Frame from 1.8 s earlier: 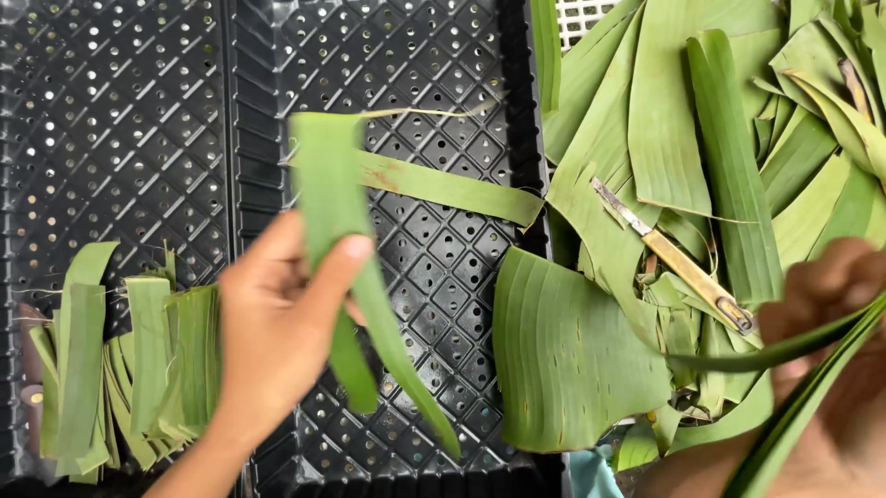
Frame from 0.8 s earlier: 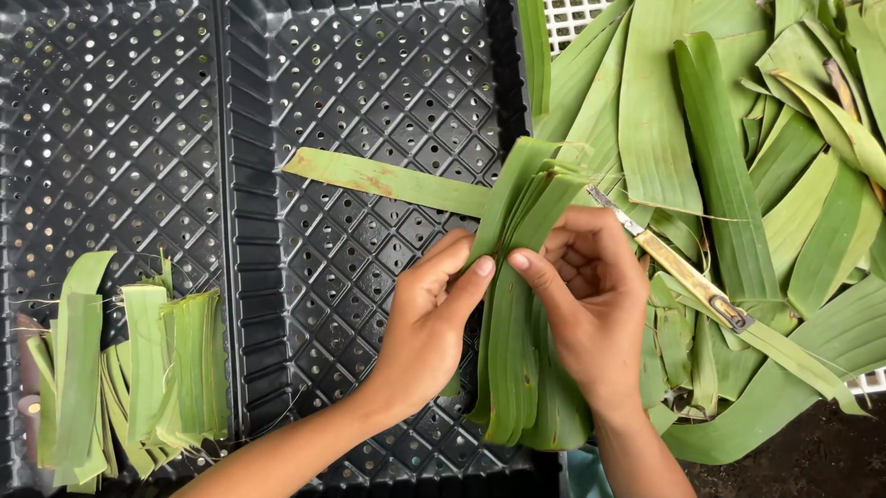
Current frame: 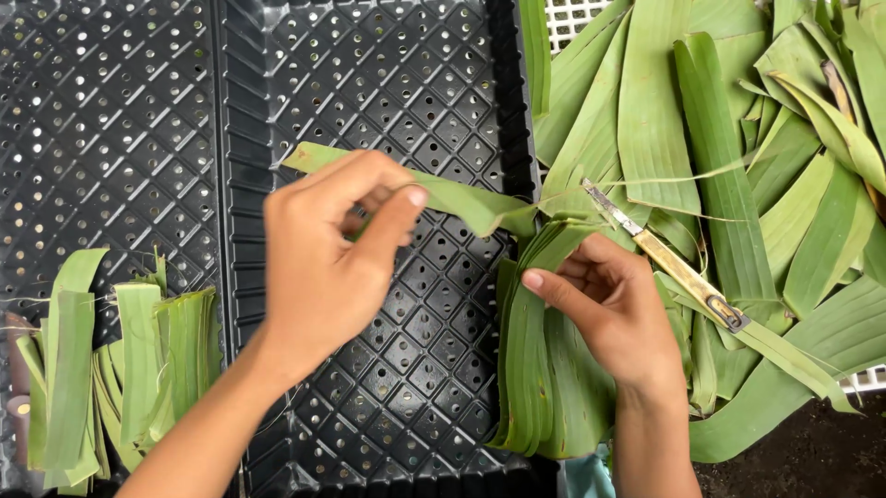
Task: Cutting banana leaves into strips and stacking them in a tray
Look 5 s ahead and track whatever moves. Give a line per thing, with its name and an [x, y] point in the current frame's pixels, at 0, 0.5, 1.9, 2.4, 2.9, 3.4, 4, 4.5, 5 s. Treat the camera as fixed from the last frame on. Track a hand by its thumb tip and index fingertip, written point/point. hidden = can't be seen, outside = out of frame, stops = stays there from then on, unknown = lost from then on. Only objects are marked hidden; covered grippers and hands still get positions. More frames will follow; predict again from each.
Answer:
bundle of long banana leaf strips: [529, 318] [588, 359] [519, 299] [470, 268] [450, 258] [438, 247] [444, 248] [493, 222] [539, 270]
single banana leaf strip: [450, 198] [321, 93] hidden hidden hidden hidden hidden hidden hidden
left hand: [416, 192]/[426, 212] [297, 89]/[303, 131] [561, 249]/[546, 223] [467, 112]/[470, 206] [432, 122]/[452, 190] [421, 118]/[450, 198] [457, 137]/[464, 199] [514, 229]/[528, 228] [557, 285]/[583, 269]
right hand: [526, 279]/[588, 294] [607, 333]/[617, 336] [527, 277]/[532, 292] [459, 323]/[492, 289] [511, 299]/[489, 289] [508, 301]/[473, 292] [466, 326]/[471, 302] [502, 294]/[495, 267] [549, 271]/[542, 245]

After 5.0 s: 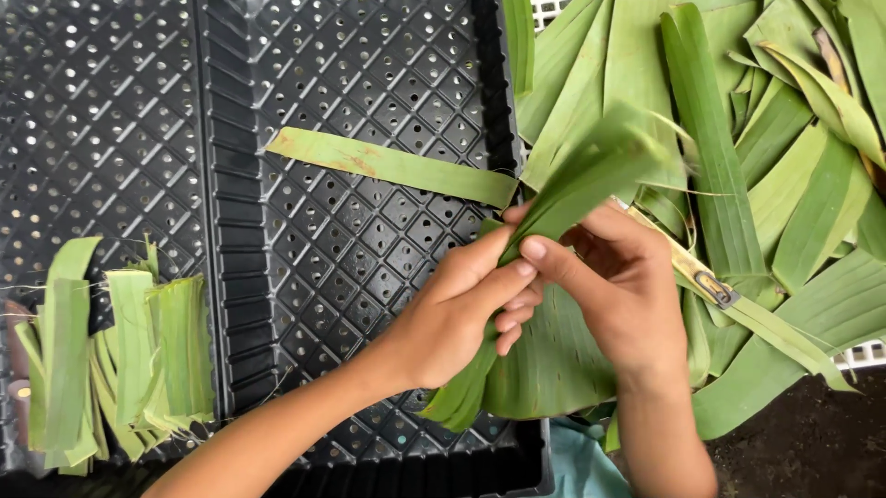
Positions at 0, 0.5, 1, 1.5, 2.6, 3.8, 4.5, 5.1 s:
yellow utility knife: [687, 264] [687, 264] [687, 264] [687, 264] [687, 264] [687, 264] [652, 232] [688, 242]
bundle of long banana leaf strips: [519, 249] [512, 253] [509, 305] [484, 323] [503, 316] [531, 297] [489, 277] [485, 275]
left hand: [537, 263]/[565, 248] [499, 271]/[515, 285] [509, 272]/[523, 290] [481, 256]/[521, 270] [518, 278]/[545, 269] [533, 312]/[550, 291] [501, 266]/[509, 291] [495, 259]/[506, 281]
right hand: [529, 249]/[523, 224] [535, 233]/[546, 215] [537, 250]/[534, 229] [517, 328]/[503, 247] [540, 265]/[531, 214] [540, 280]/[542, 269] [645, 284]/[666, 239] [691, 266]/[691, 229]

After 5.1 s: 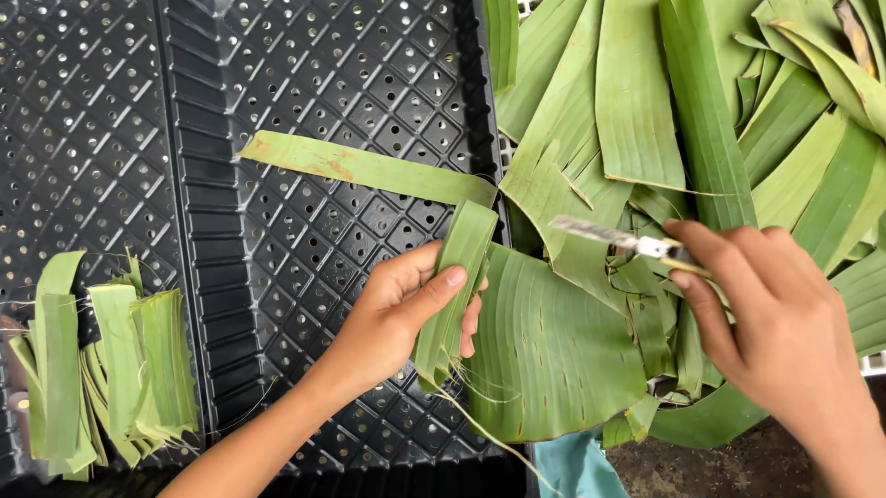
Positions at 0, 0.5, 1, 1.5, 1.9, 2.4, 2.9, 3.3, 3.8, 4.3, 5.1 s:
yellow utility knife: [671, 253] [634, 269] [637, 274] [603, 272] [693, 212] [676, 243] [530, 260] [481, 278] [541, 274] [529, 347] [647, 255]
bundle of long banana leaf strips: [454, 290] [470, 303] [466, 303] [505, 306] [505, 320] [506, 268] [456, 231] [436, 216] [470, 278] [487, 356] [464, 294]
left hand: [463, 274]/[478, 295] [484, 287]/[502, 306] [477, 287]/[500, 306] [513, 304]/[524, 335] [509, 314]/[494, 359] [507, 268]/[532, 264] [461, 236]/[457, 243] [455, 230]/[451, 247] [429, 257]/[388, 187] [454, 373]/[453, 302] [454, 329]/[491, 273]
right hand: [680, 274]/[680, 233] [638, 275]/[640, 245] [650, 278]/[636, 224] [614, 255]/[628, 269] [738, 232]/[722, 234] [604, 290]/[588, 246] [492, 297]/[485, 253] [454, 297]/[486, 237] [507, 310]/[509, 298] [525, 374]/[549, 367] [641, 262]/[619, 265]

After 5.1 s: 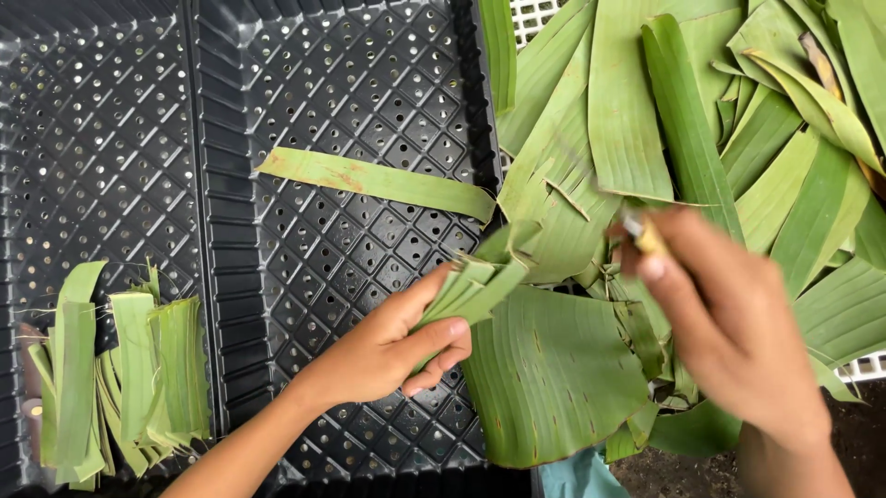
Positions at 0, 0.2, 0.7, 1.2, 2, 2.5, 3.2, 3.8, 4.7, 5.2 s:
yellow utility knife: [641, 235] [581, 282] [657, 269] [607, 260] [556, 252] [555, 236] [580, 269] [531, 260] [541, 284] [525, 259]
bundle of long banana leaf strips: [473, 290] [464, 279] [489, 296] [495, 316] [485, 311] [481, 299] [442, 286] [450, 307] [405, 303] [452, 301]
left hand: [464, 322]/[498, 272] [462, 312]/[489, 238] [480, 329]/[512, 267] [495, 343]/[519, 298] [498, 347]/[513, 355] [495, 336]/[516, 319] [452, 295]/[459, 265] [465, 315]/[476, 298] [416, 304]/[431, 281] [475, 330]/[470, 341]
right hand: [638, 256]/[618, 261] [591, 292]/[589, 310] [593, 299]/[586, 244] [552, 279]/[549, 285] [524, 278]/[504, 271] [514, 272]/[508, 271] [558, 280]/[547, 262] [491, 286]/[499, 288] [518, 304]/[502, 268] [486, 279]/[493, 290]

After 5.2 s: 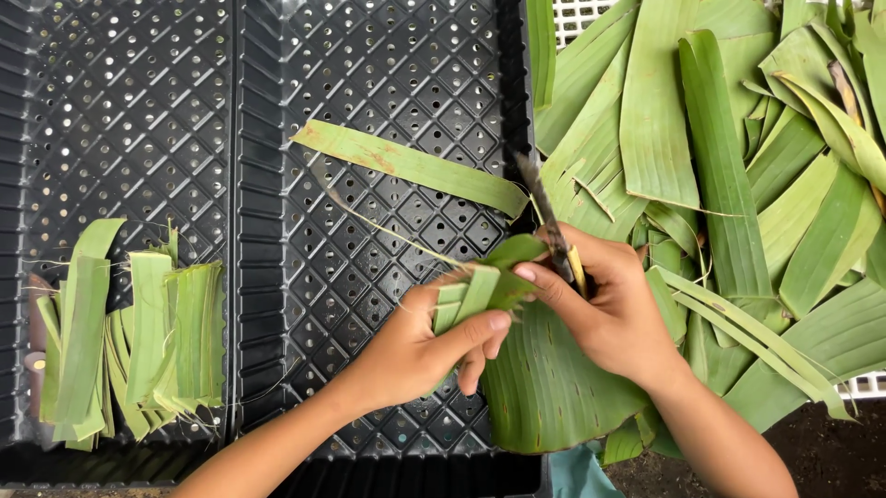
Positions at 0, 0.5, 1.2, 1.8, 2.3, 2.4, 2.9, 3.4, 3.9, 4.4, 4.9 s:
yellow utility knife: [561, 252] [556, 232] [550, 241] [491, 232] [263, 231] [230, 233] [252, 232] [393, 223] [629, 245] [672, 237] [669, 248]
bundle of long banana leaf strips: [485, 288] [489, 274] [498, 269] [419, 305] [243, 303] [223, 306] [247, 310] [330, 312] [548, 278] [599, 257] [593, 215]
bundle of short banana leaf strips: hidden hidden [457, 297] [273, 312] [135, 306] [158, 301] [198, 328] [179, 324] stops
left hand: [506, 318]/[499, 328] [494, 313]/[461, 292] [486, 301]/[488, 271] [292, 302]/[302, 286] [128, 321]/[130, 272] [155, 305]/[162, 279] [210, 303]/[181, 315] [315, 342]/[352, 320] [555, 297]/[581, 303] [611, 270]/[621, 284] [600, 238]/[609, 183]
right hand: [521, 268]/[525, 280] [510, 268]/[529, 285] [504, 275]/[520, 291] [447, 268]/[495, 296] [254, 273]/[297, 291] [227, 279]/[265, 289] [249, 275]/[281, 285] [363, 269]/[390, 290] [569, 305]/[577, 284] [620, 273]/[622, 275] [673, 261]/[659, 244]

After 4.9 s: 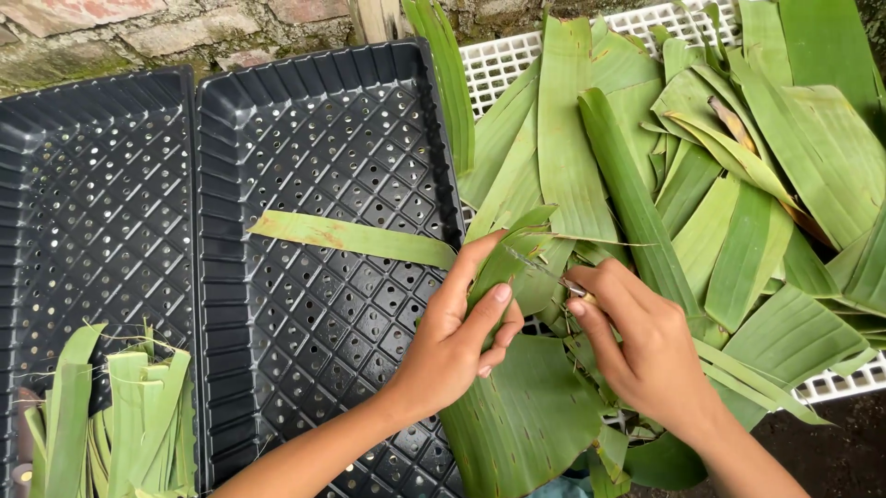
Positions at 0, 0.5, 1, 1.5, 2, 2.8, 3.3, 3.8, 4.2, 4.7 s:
yellow utility knife: [576, 289] [572, 288] [577, 287] [567, 293] [561, 290] [553, 294] [564, 286] [593, 283] [574, 307] [595, 265]
bundle of long banana leaf strips: [501, 270] [492, 287] [493, 294] [491, 304] [493, 295] [489, 299] [500, 300] [523, 289] [509, 274] [522, 285]
left hand: [505, 291]/[514, 238] [500, 299]/[514, 263] [501, 307]/[517, 278] [504, 329]/[501, 297] [496, 299]/[508, 275] [491, 302]/[495, 298] [508, 317]/[523, 289] [534, 301]/[534, 295] [508, 290]/[515, 236] [514, 324]/[513, 256]
right hand: [578, 301]/[569, 285] [574, 293]/[580, 274] [582, 284]/[587, 267] [569, 290]/[572, 271] [564, 285]/[562, 266] [558, 288]/[556, 267] [588, 278]/[565, 256] [601, 277]/[591, 257] [556, 311]/[555, 303] [511, 296]/[550, 235]

